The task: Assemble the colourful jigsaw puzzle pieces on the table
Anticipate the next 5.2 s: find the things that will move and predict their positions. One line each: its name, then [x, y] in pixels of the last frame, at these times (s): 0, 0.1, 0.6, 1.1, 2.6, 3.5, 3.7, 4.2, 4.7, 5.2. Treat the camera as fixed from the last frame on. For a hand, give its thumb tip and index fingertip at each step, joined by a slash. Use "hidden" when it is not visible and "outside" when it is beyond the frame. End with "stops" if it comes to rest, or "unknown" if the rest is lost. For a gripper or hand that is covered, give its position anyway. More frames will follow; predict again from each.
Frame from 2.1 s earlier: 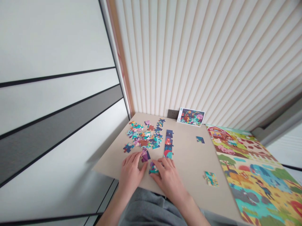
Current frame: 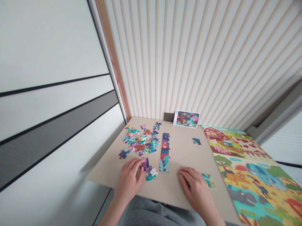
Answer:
pink patterned puzzle piece: [133, 149] [133, 149] [133, 149] [133, 148] [141, 158] stops
left hand: [141, 169]/[144, 162] [141, 169]/[144, 162] [137, 163]/[139, 156] [133, 152]/[134, 145] [138, 162]/[141, 155] [136, 158]/[140, 153] [136, 158]/[140, 153] [132, 141]/[134, 136] [135, 139]/[136, 134] [135, 137]/[136, 131]

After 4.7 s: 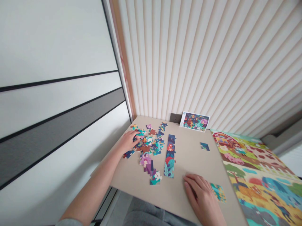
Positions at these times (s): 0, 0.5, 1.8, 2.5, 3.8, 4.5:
left hand: [139, 139]/[141, 133] [140, 137]/[141, 131] [140, 142]/[142, 134] [143, 147]/[145, 138] [144, 137]/[146, 132] [140, 138]/[142, 134]

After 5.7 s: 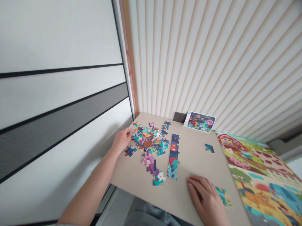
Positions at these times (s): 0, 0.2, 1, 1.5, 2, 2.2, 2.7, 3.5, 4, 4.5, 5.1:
left hand: [131, 133]/[133, 131] [133, 132]/[134, 130] [138, 134]/[140, 133] [136, 134]/[139, 133] [135, 133]/[138, 133] [135, 133]/[138, 133] [133, 133]/[138, 133] [145, 142]/[148, 137] [144, 142]/[147, 138] [142, 139]/[145, 138] [142, 139]/[145, 138]

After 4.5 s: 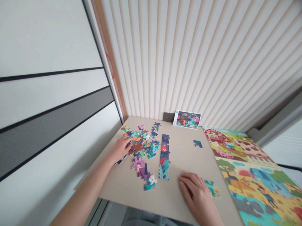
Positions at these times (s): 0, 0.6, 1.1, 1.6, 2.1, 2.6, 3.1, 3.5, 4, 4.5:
dark blue puzzle piece: [157, 125] [157, 125] [157, 125] [157, 125] [157, 125] [157, 125] [157, 125] [156, 123] [160, 123] [164, 143]
left hand: [132, 144]/[135, 142] [131, 143]/[135, 142] [131, 144]/[135, 142] [131, 144]/[135, 143] [138, 136]/[141, 136] [158, 127]/[158, 123] [157, 127]/[159, 123] [157, 126]/[157, 122] [159, 125]/[159, 122] [163, 145]/[163, 139]
right hand: [183, 185]/[179, 180] [183, 185]/[179, 180] [183, 186]/[179, 180] [182, 186]/[179, 180] [183, 186]/[179, 181] [185, 186]/[179, 180] [184, 186]/[179, 181] [184, 185]/[180, 181] [184, 187]/[179, 182] [185, 172]/[179, 165]

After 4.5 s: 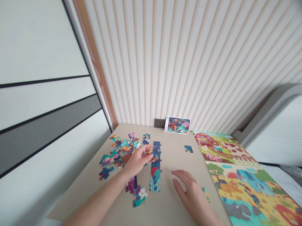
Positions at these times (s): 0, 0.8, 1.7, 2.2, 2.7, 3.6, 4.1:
dark blue puzzle piece: [154, 151] [160, 165] [145, 144] stops
left hand: [153, 154]/[154, 147] [159, 173]/[162, 160] [142, 146]/[146, 141] [143, 146]/[145, 141] [143, 145]/[146, 137] [140, 145]/[147, 139] [142, 146]/[146, 138]
right hand: [176, 181]/[170, 174] [164, 164]/[160, 162] [166, 167]/[161, 166] [167, 167]/[161, 166] [167, 167]/[161, 167] stops

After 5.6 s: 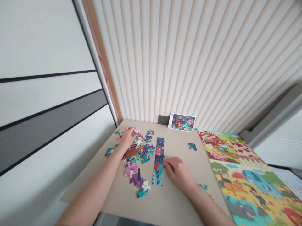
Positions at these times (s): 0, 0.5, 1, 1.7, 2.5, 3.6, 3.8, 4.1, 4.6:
pink and purple puzzle piece with eyes: [137, 131] [139, 131] [167, 149] [168, 157] [187, 150] [194, 153] stops
left hand: [136, 134]/[136, 128] [139, 133]/[139, 131] [166, 155]/[165, 152] [165, 163]/[168, 151] [162, 160]/[166, 154] [159, 155]/[162, 157] [159, 155]/[162, 157] [158, 155]/[161, 152] [157, 159]/[161, 154]
right hand: [167, 163]/[163, 164] [168, 163]/[163, 164] [171, 155]/[167, 153] [172, 155]/[169, 149] [191, 157]/[187, 150] [198, 158]/[194, 152] [198, 158]/[194, 152] [196, 156]/[192, 151] [197, 154]/[193, 146]

